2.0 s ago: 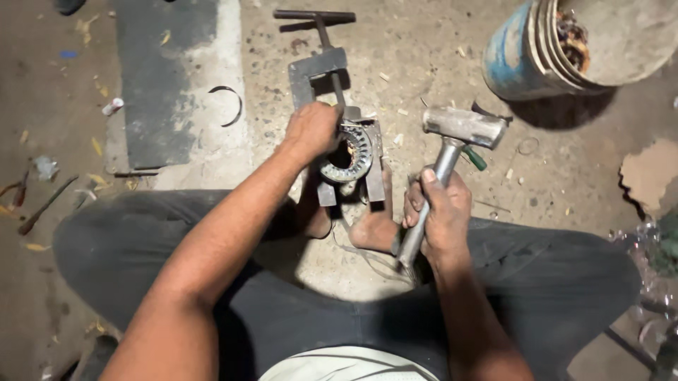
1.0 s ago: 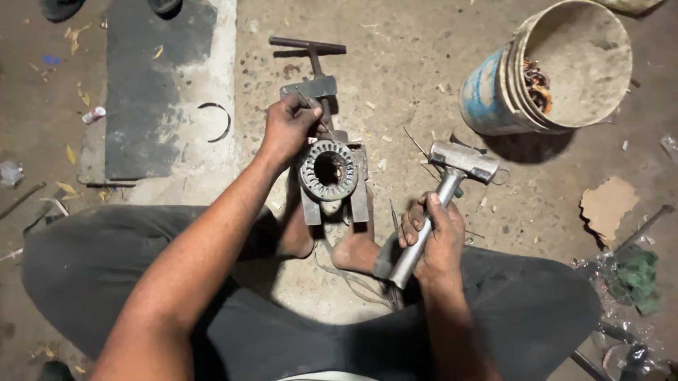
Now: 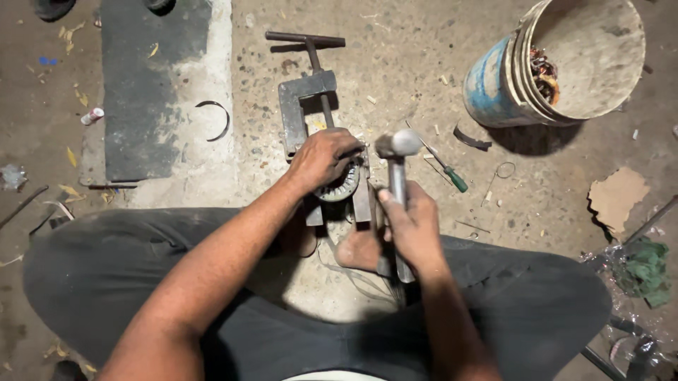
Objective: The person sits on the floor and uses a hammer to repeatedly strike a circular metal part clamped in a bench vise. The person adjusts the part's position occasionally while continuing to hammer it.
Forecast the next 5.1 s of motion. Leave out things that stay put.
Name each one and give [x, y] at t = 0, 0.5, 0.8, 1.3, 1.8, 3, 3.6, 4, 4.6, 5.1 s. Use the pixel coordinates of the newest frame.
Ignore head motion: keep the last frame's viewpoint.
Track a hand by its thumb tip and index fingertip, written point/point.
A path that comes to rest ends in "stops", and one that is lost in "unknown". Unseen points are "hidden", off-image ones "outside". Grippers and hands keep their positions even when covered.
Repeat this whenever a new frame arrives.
steel hammer with metal handle: [398, 190] [435, 187] [396, 185] [397, 192] [414, 191] [421, 185] [400, 192] [397, 189] [414, 193] [422, 196]
thin metal punch rod: [356, 150] [353, 144] [355, 149] [358, 158] [356, 139] [354, 136] [365, 159] [364, 159] [362, 155] [366, 164]
left hand: [352, 156]/[359, 143] [356, 148]/[356, 139] [359, 159]/[365, 150] [357, 163]/[365, 151] [360, 149]/[358, 139] [361, 151]/[359, 142] [358, 170]/[369, 156] [358, 169]/[366, 157] [365, 165]/[366, 154] [360, 171]/[368, 161]
right hand: [384, 189]/[385, 193] [416, 187]/[413, 193] [386, 185]/[385, 192] [385, 189]/[385, 198] [401, 189]/[397, 196] [404, 186]/[400, 194] [388, 194]/[387, 200] [383, 192]/[385, 200] [399, 195]/[394, 201] [401, 194]/[398, 202]

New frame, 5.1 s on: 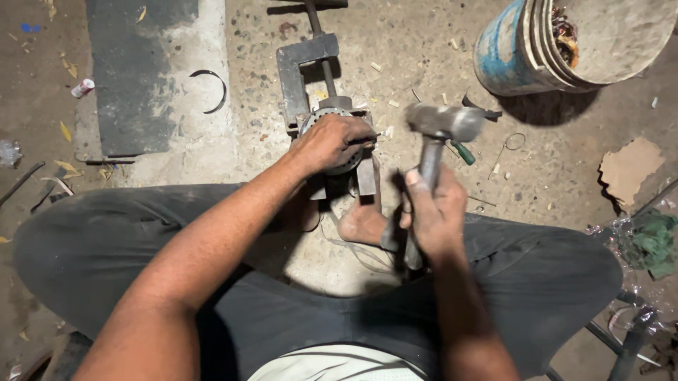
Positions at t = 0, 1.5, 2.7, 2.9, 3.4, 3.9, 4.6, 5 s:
steel hammer with metal handle: [429, 171] [407, 174] [412, 175] [410, 174] [406, 144] [395, 144] [411, 148] [421, 144]
thin metal punch rod: [370, 137] [367, 141] [358, 103] [358, 103] [359, 116] [359, 117] [365, 120] [365, 119]
left hand: [363, 145]/[372, 133] [366, 151]/[369, 141] [362, 112]/[359, 102] [362, 113]/[361, 101] [359, 121]/[361, 112] [360, 122]/[361, 112] [360, 127]/[366, 113] [358, 128]/[366, 115]
right hand: [407, 170]/[404, 178] [397, 177]/[395, 183] [397, 176]/[389, 180] [394, 176]/[387, 181] [387, 150]/[386, 161] [381, 149]/[382, 159] [394, 151]/[391, 159] [400, 145]/[396, 156]

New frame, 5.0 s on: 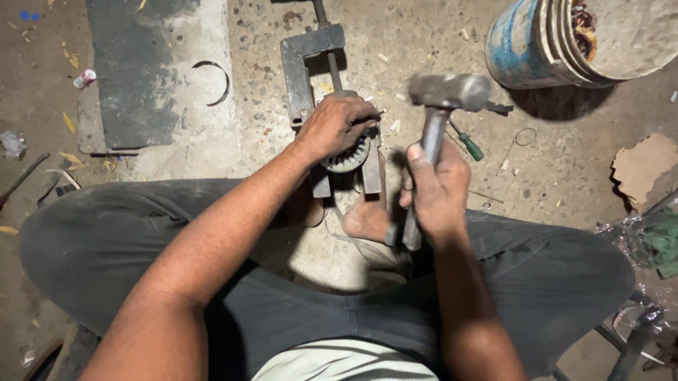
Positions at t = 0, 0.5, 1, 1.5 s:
steel hammer with metal handle: [431, 143] [412, 148] [413, 151] [425, 155]
thin metal punch rod: [373, 116] [371, 118] [371, 118] [351, 95]
left hand: [366, 125]/[374, 113] [367, 127]/[372, 115] [367, 127]/[372, 117] [356, 101]/[357, 94]
right hand: [409, 144]/[405, 155] [402, 148]/[401, 152] [395, 151]/[392, 160] [409, 154]/[402, 161]

